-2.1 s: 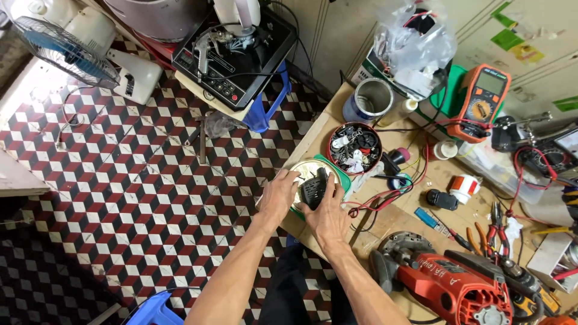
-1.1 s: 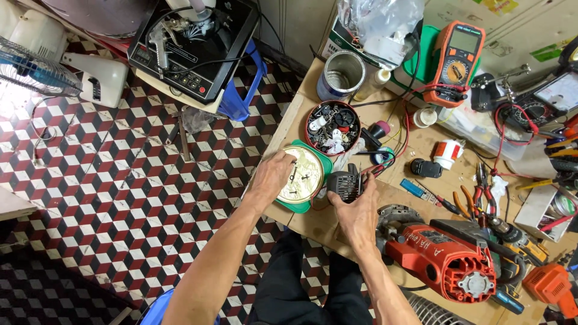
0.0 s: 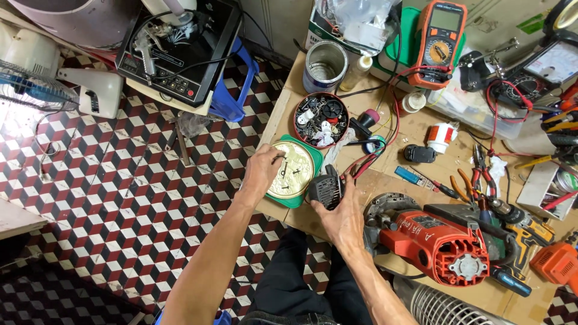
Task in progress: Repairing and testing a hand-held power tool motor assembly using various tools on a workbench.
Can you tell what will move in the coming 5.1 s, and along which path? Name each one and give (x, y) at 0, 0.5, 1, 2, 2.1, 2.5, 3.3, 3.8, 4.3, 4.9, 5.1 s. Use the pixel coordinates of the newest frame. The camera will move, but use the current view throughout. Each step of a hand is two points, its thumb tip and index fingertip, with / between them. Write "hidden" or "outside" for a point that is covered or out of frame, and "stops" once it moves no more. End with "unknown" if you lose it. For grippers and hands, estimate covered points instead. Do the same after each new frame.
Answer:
black vented motor cap: (325, 190) (322, 194) (312, 214) (321, 212) (322, 210) (332, 158) (334, 130) stops
thin red-orange screwdriver: (340, 187) (337, 193) (327, 215) (338, 219) (338, 216) (321, 197) (295, 165) (317, 168) (335, 203) (335, 211) (350, 216)
left hand: (281, 160)/(283, 153) (284, 159)/(281, 155) (283, 194)/(282, 181) (301, 211)/(299, 188) (284, 205)/(283, 187) (259, 210)/(260, 205) (282, 178)/(282, 167) (287, 188)/(283, 182) (277, 196)/(272, 188) (284, 188)/(280, 185) (301, 197)/(299, 191)
right hand: (313, 203)/(353, 173) (311, 210)/(348, 176) (305, 239)/(335, 199) (312, 240)/(347, 201) (311, 237)/(346, 198) (319, 180)/(352, 145) (300, 176)/(301, 168) (308, 171)/(309, 175) (321, 208)/(318, 209) (319, 221)/(315, 214) (334, 224)/(331, 214)

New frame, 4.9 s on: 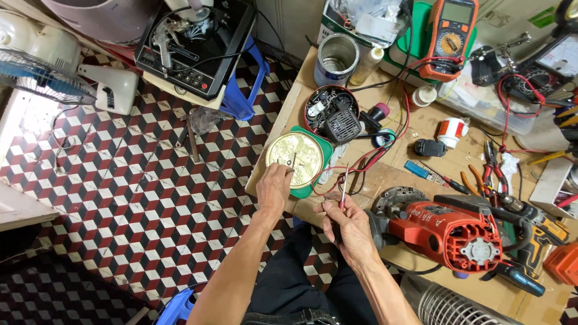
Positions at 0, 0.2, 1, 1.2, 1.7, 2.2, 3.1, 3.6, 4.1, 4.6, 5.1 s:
thin red-orange screwdriver: (343, 194) (360, 197) (483, 240) (482, 242) (376, 210) (312, 164) (307, 148) (402, 174) (506, 246) (485, 236) (485, 236)
yellow and black cordless drill: (535, 227) (535, 227) (535, 227) (535, 227) (535, 227) (535, 227) (535, 227) (535, 227) (535, 227) (513, 209) (532, 221)
small dark screw: hidden hidden (431, 219) (433, 223) (355, 209) hidden hidden hidden hidden hidden hidden
left hand: (293, 174)/(290, 171) (310, 180)/(309, 174) (419, 225)/(424, 214) (421, 228)/(425, 217) (352, 216)/(354, 202) (278, 175)/(272, 167) (279, 160)/(273, 152) (342, 163)/(338, 154) (525, 212)/(515, 197) (556, 274)/(544, 256) (526, 269)/(524, 259)
right hand: (328, 203)/(323, 197) (343, 203)/(340, 195) (441, 235)/(437, 225) (441, 237)/(438, 227) (360, 213)/(356, 218) (308, 173)/(314, 179) (314, 165)/(310, 146) (388, 203)/(401, 180) (509, 249)/(518, 237) (509, 233)/(528, 235) (510, 235)/(511, 230)

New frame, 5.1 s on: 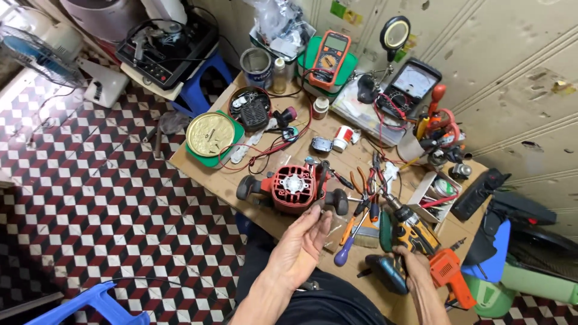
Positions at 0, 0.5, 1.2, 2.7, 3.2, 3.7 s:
yellow and black cordless drill: (414, 235) (513, 261) (431, 263) hidden hidden (449, 206)
small dark screw: hidden (324, 181) (293, 189) (315, 195) stops
left hand: (315, 210)/(319, 206) (314, 194)/(319, 182) (280, 185)/(289, 175) (307, 200)/(316, 192) stops
right hand: (395, 247)/(400, 245) (501, 286)/(475, 254) (401, 287)/(399, 247) unknown

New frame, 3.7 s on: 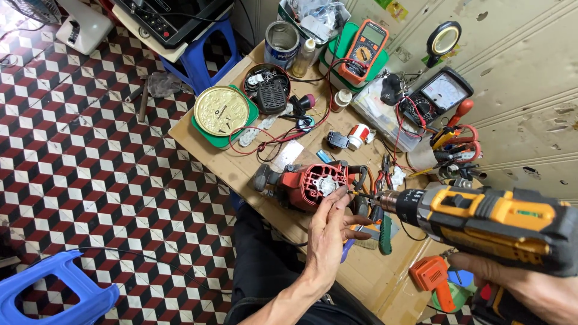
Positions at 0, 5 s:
small dark screw: (349, 190) (320, 187)
left hand: (340, 201)/(347, 187) (309, 180)/(323, 176)

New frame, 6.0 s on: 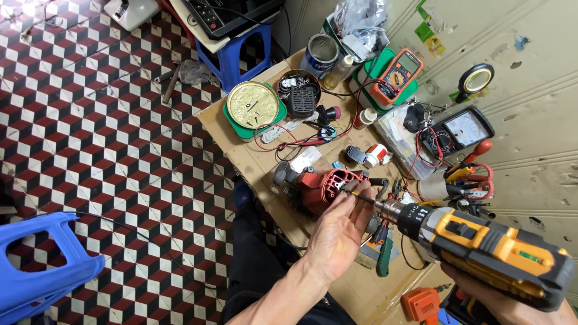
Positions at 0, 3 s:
yellow and black cordless drill: (483, 248) (422, 176)
left hand: (349, 194)/(356, 184) (346, 201)/(322, 167)
right hand: (497, 290)/(469, 256) (471, 190)/(417, 144)

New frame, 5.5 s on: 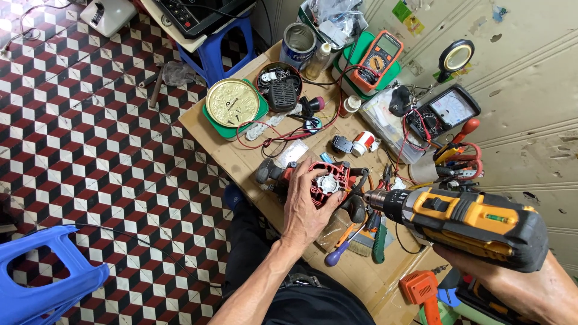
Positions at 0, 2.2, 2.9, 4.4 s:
yellow and black cordless drill: hidden (433, 202) (422, 179) (491, 237)

